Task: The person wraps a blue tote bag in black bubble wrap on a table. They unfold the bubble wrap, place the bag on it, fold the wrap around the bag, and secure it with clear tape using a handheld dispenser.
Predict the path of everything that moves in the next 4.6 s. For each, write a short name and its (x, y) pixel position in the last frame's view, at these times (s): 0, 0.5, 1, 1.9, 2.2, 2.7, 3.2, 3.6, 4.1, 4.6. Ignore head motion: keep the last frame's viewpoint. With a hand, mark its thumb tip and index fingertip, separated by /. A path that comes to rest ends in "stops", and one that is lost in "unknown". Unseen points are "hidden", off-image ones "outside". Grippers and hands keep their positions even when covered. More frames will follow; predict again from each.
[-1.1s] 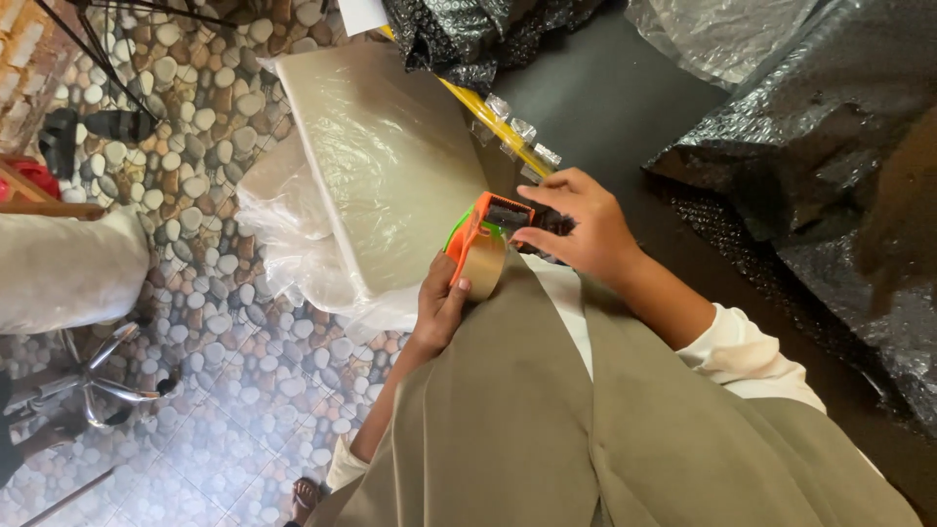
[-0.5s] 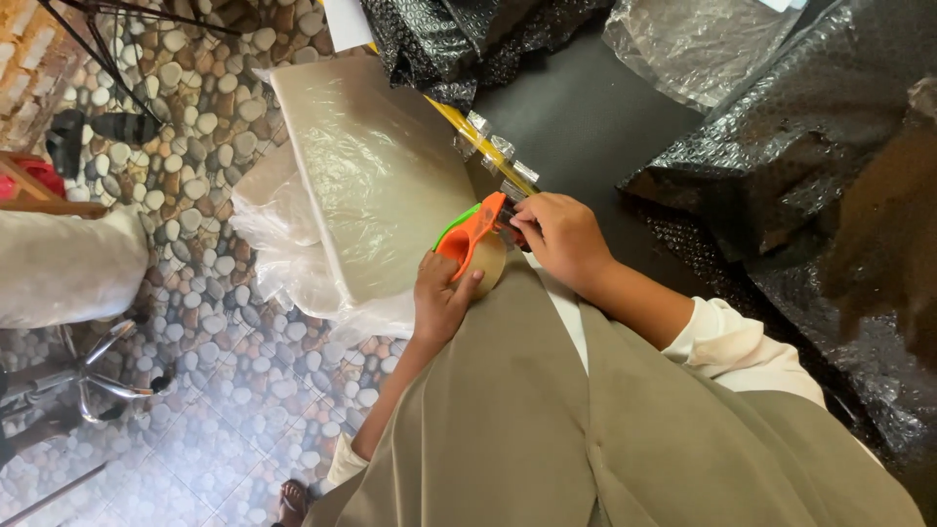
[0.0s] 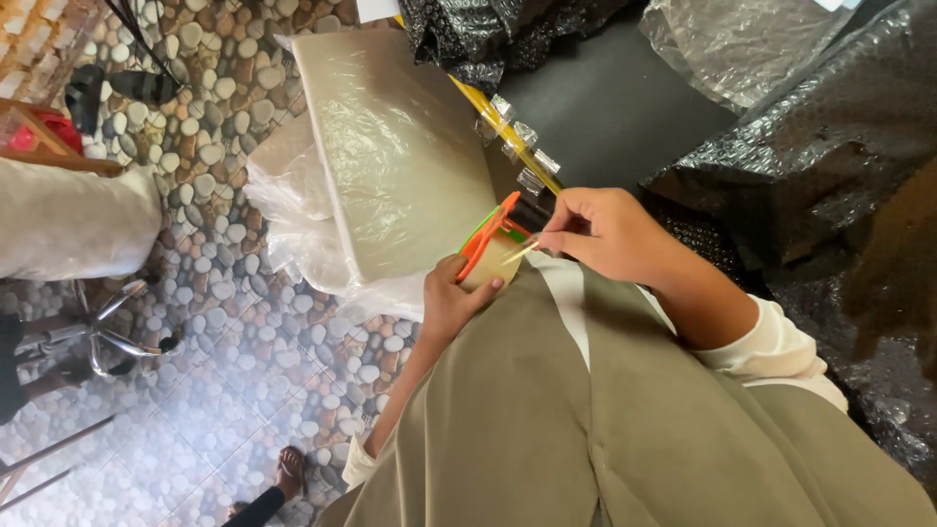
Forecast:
orange and green tape dispenser with tape roll: (493, 243) (480, 266) (452, 286) (472, 284) (498, 275) (503, 270) (476, 265) (478, 268) (493, 252) (503, 235)
strip of clear tape: (521, 250) (529, 221) (508, 241) (533, 256) (554, 240) (548, 246) (558, 203) (557, 192) (568, 190) (568, 190)
left hand: (499, 276)/(463, 282) (465, 296)/(465, 284) (430, 317)/(422, 322) (451, 328)/(452, 319) (475, 311)/(462, 315) (485, 306)/(473, 311) (454, 306)/(456, 307) (452, 306)/(452, 309) (475, 289)/(471, 295) (493, 270)/(474, 278)
right hand: (550, 238)/(554, 234) (539, 191)/(553, 189) (518, 222)/(531, 223) (545, 244)/(561, 242) (562, 221)/(577, 220) (538, 230)/(550, 235) (559, 194)/(573, 191) (558, 195)/(592, 173) (526, 241)/(534, 223) (547, 228)/(550, 227)

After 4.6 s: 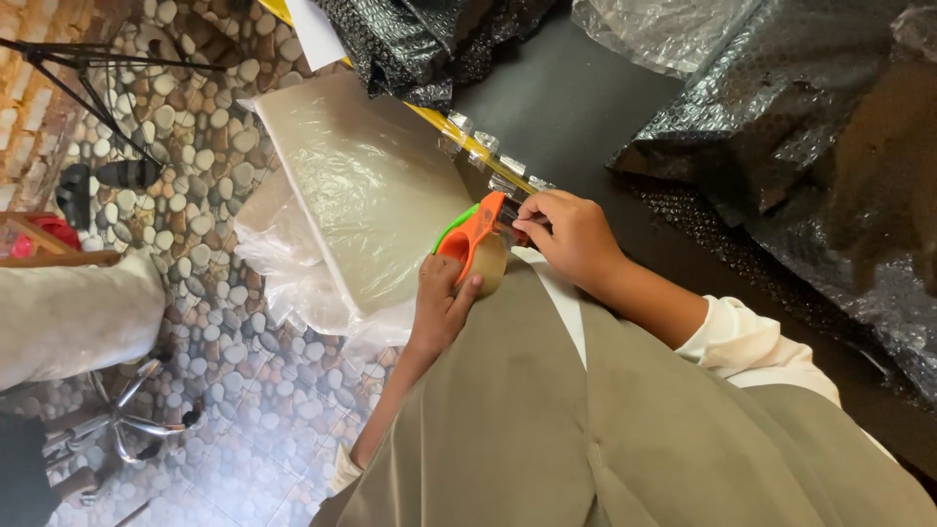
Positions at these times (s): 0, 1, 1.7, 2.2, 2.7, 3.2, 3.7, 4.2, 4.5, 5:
orange and green tape dispenser with tape roll: (479, 242) (470, 257) (444, 284) (451, 277) (471, 239) (468, 236) (467, 238) (462, 261) (459, 268) (484, 280)
strip of clear tape: hidden (535, 215) (537, 231) (559, 219) (563, 213) stops
strip of clear tape: hidden hidden hidden hidden hidden (495, 224) (508, 241) (500, 259) (523, 253) (532, 233)
left hand: (478, 277)/(462, 289) (473, 289)/(442, 304) (430, 331)/(418, 328) (437, 312)/(436, 304) (466, 275)/(467, 262) (471, 262)/(442, 281) (476, 277)/(431, 289) (473, 301)/(440, 304) (462, 295)/(416, 307) (473, 319)/(446, 315)
right hand: (518, 226)/(520, 224) (560, 180)/(577, 178) (549, 226)/(560, 221) (567, 215)/(597, 186) (506, 217)/(508, 210) (504, 234)/(511, 226) (530, 233)/(540, 231) (534, 244)/(542, 245) (544, 228)/(563, 236) (532, 209)/(540, 209)

